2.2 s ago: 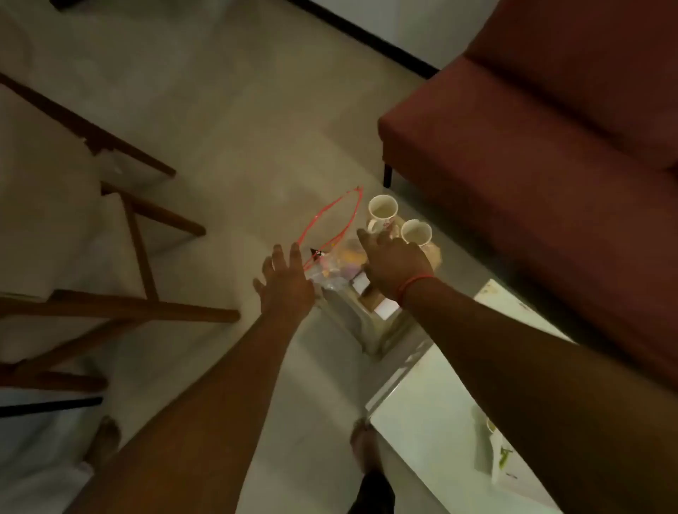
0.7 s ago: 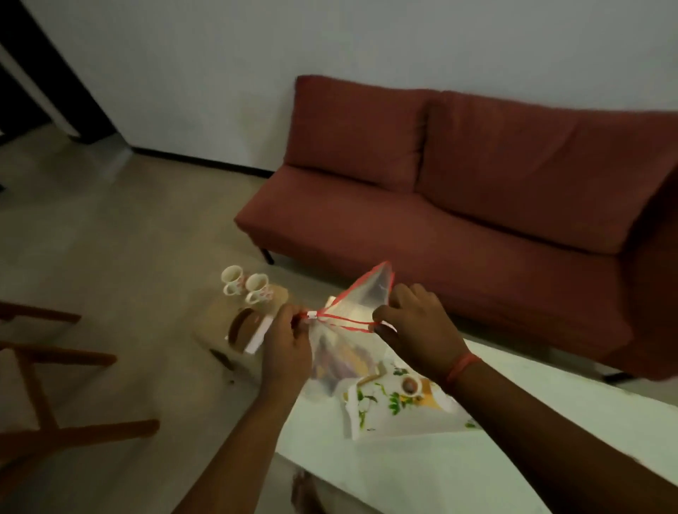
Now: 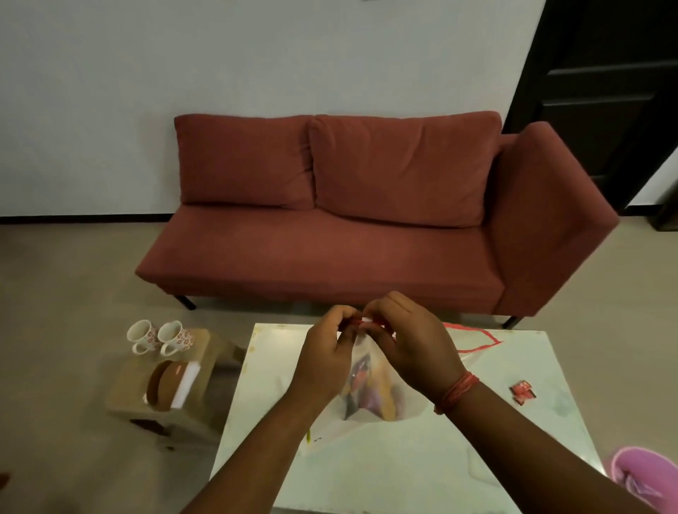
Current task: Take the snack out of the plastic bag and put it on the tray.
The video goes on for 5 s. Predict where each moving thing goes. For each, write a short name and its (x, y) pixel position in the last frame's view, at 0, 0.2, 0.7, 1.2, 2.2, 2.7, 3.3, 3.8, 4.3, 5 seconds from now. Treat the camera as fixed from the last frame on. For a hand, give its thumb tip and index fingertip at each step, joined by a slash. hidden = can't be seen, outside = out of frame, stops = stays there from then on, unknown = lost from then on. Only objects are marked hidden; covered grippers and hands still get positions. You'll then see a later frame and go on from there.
clear plastic bag with red zipper: (369, 379) (341, 379) (287, 365) (265, 352) (270, 335) (267, 336) (280, 362) (307, 386) (331, 371) (362, 369)
black and white salted peanuts packet: (358, 379) (326, 384) (283, 375) (240, 366) (234, 352) (243, 347) (256, 363) (294, 372) (323, 363) (355, 353)
red and yellow snack packet: (379, 394) (347, 392) (282, 379) (273, 378) (273, 367) (268, 363) (281, 386) (308, 411) (327, 395) (349, 377)
left hand: (357, 321)/(363, 313) (332, 318)/(338, 319) (272, 315)/(278, 318) (229, 293)/(236, 299) (191, 275)/(199, 277) (228, 278)/(235, 282) (248, 294)/(260, 298) (269, 304)/(264, 279) (332, 326)/(306, 305) (322, 339)/(328, 345)
right hand: (364, 324)/(364, 317) (341, 319)/(343, 319) (287, 317)/(292, 315) (308, 306)/(316, 307) (377, 296)/(377, 292) (317, 321)/(315, 302) (293, 343)/(298, 323) (343, 333)/(309, 311) (338, 339)/(318, 302) (403, 344)/(386, 315)

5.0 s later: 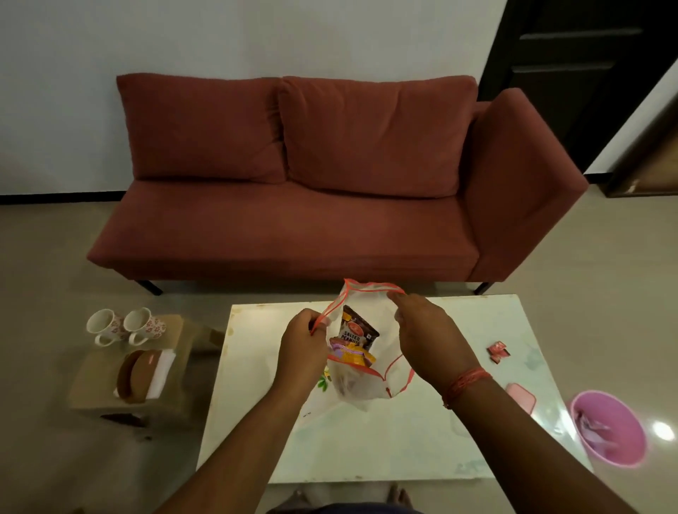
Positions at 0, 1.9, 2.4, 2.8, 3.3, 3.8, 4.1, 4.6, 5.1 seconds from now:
clear plastic bag with red zipper: (366, 344) (407, 336) (400, 330) (398, 339) (392, 360) (385, 369) (359, 399) (360, 391) (337, 366)
black and white salted peanuts packet: (357, 329) hidden hidden hidden hidden hidden (358, 363) (357, 335) (391, 310)
red and yellow snack packet: (352, 353) hidden hidden hidden hidden (384, 436) (377, 411) (365, 370) (382, 362)
left hand: (320, 316)/(326, 322) (412, 335)/(419, 334) (419, 348)/(427, 346) (412, 345)/(415, 346) (375, 335)/(369, 331) (363, 336)/(361, 332) (331, 337)/(338, 337) (350, 335)/(349, 334) (321, 329)/(319, 328)

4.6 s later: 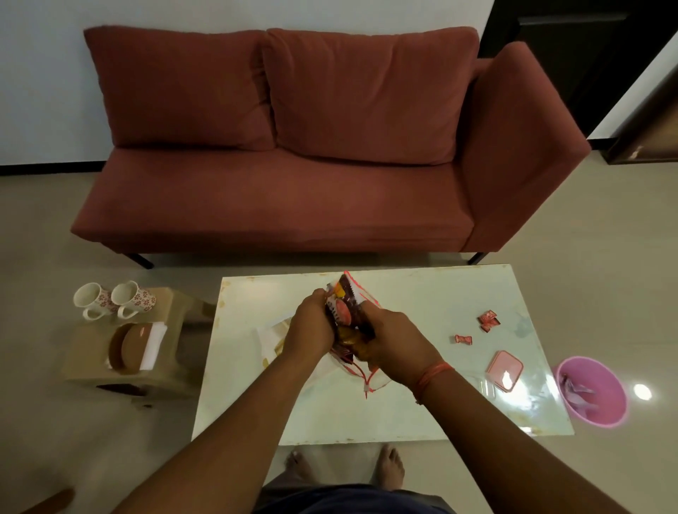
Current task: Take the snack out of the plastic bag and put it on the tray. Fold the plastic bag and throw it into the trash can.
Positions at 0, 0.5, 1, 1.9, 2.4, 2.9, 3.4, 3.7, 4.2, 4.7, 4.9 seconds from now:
clear plastic bag with red zipper: (344, 360) (323, 336) (299, 336) (307, 342) (282, 327) (304, 325) (372, 293) (415, 299) (424, 306) (419, 301) (437, 326)
black and white salted peanuts packet: (343, 305) (377, 279) (387, 301) (354, 307) stops
red and yellow snack packet: (352, 339) (367, 331) (378, 334) (357, 333) stops
left hand: (334, 305)/(334, 304) (305, 299)/(303, 299) (263, 331)/(266, 324) (288, 319)/(295, 321) (262, 248)/(287, 255) (286, 290)/(283, 282) (302, 257)/(288, 247) (352, 284)/(347, 258) (348, 260)/(340, 268) (358, 235)/(355, 228) (415, 242)/(415, 225)
right hand: (350, 333)/(347, 309) (386, 313)/(376, 287) (389, 317)/(382, 302) (357, 322)/(355, 304) (327, 285)/(330, 289) (367, 271)/(368, 291) (429, 271)/(432, 265) (456, 289)/(464, 245) (470, 265)/(469, 275) (455, 253)/(453, 238) (415, 294)/(404, 263)

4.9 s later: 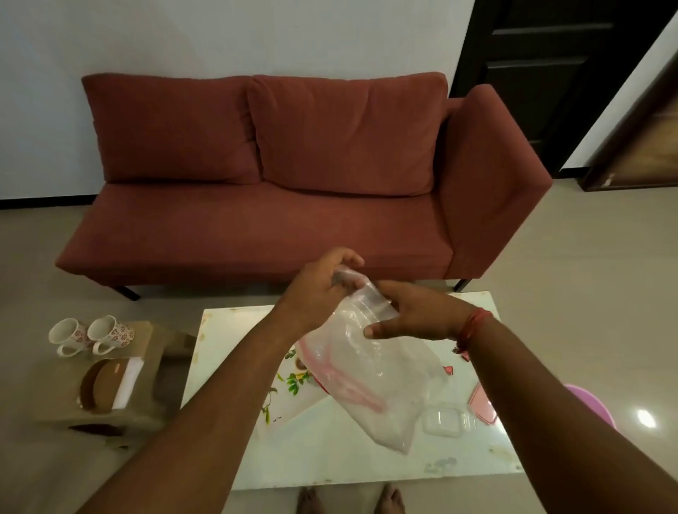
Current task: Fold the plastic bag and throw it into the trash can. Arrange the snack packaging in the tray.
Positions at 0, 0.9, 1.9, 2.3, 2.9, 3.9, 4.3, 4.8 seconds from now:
clear plastic bag with red zipper: (371, 366) (364, 305) (389, 320) (483, 337) (621, 413) (573, 418) (573, 418) hidden
left hand: (363, 279)/(363, 263) (345, 289)/(316, 248) (358, 284)/(359, 292) (448, 314)/(452, 309) (553, 372)/(547, 365) (456, 385)/(458, 369) (331, 370)/(318, 339) (311, 371)/(303, 361)
right hand: (363, 330)/(356, 299) (395, 299)/(404, 257) (398, 320)/(400, 299) (524, 360)/(529, 332) (646, 428)/(649, 413) (543, 397)/(544, 381) (376, 365)/(391, 338) (340, 372)/(348, 353)

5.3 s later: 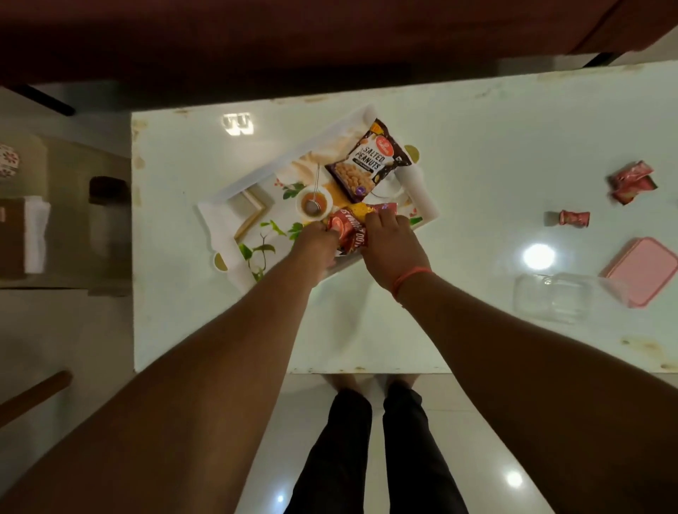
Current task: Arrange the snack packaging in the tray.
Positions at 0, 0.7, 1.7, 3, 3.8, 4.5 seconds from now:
black and white salted peanuts packet: (369, 161) (369, 161) (369, 161) (369, 161) (362, 156) (377, 137)
red and yellow snack packet: (355, 226) (370, 226) (388, 272) (394, 202) (402, 204) (402, 204)
left hand: (336, 222)/(333, 226) (362, 217)/(351, 218) (380, 265)/(372, 252) (386, 221)/(382, 217) (348, 188)/(349, 181) (364, 169)/(364, 152)
right hand: (367, 245)/(370, 220) (363, 216)/(368, 205) (378, 223)/(377, 222) (415, 161)/(410, 153) (373, 131)/(388, 123) (388, 112)/(398, 101)

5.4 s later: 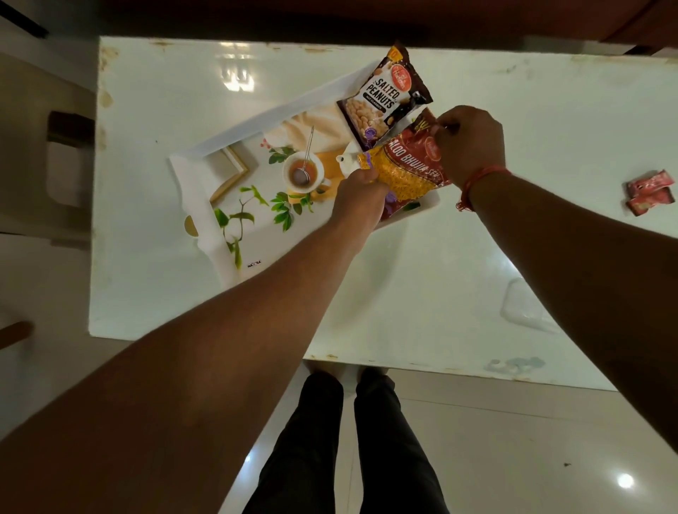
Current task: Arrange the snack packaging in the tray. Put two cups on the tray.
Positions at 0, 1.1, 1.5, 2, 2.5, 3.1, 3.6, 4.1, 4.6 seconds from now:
red and yellow snack packet: (408, 164) (426, 158) stops
white mug with red flowers: hidden outside outside outside outside outside outside outside (266, 118)
white mug with red flowers: hidden outside outside outside outside outside outside (194, 62) (334, 183)
left hand: (386, 188)/(382, 177) (235, 232)/(201, 184) (4, 213)/outside outside outside outside outside (7, 41)/outside (266, 152)/(271, 78)
right hand: (441, 123)/(437, 123) (287, 204)/(302, 147) (24, 201)/(39, 137) outside outside outside outside (137, 74)/(155, 8) (311, 207)/(317, 146)

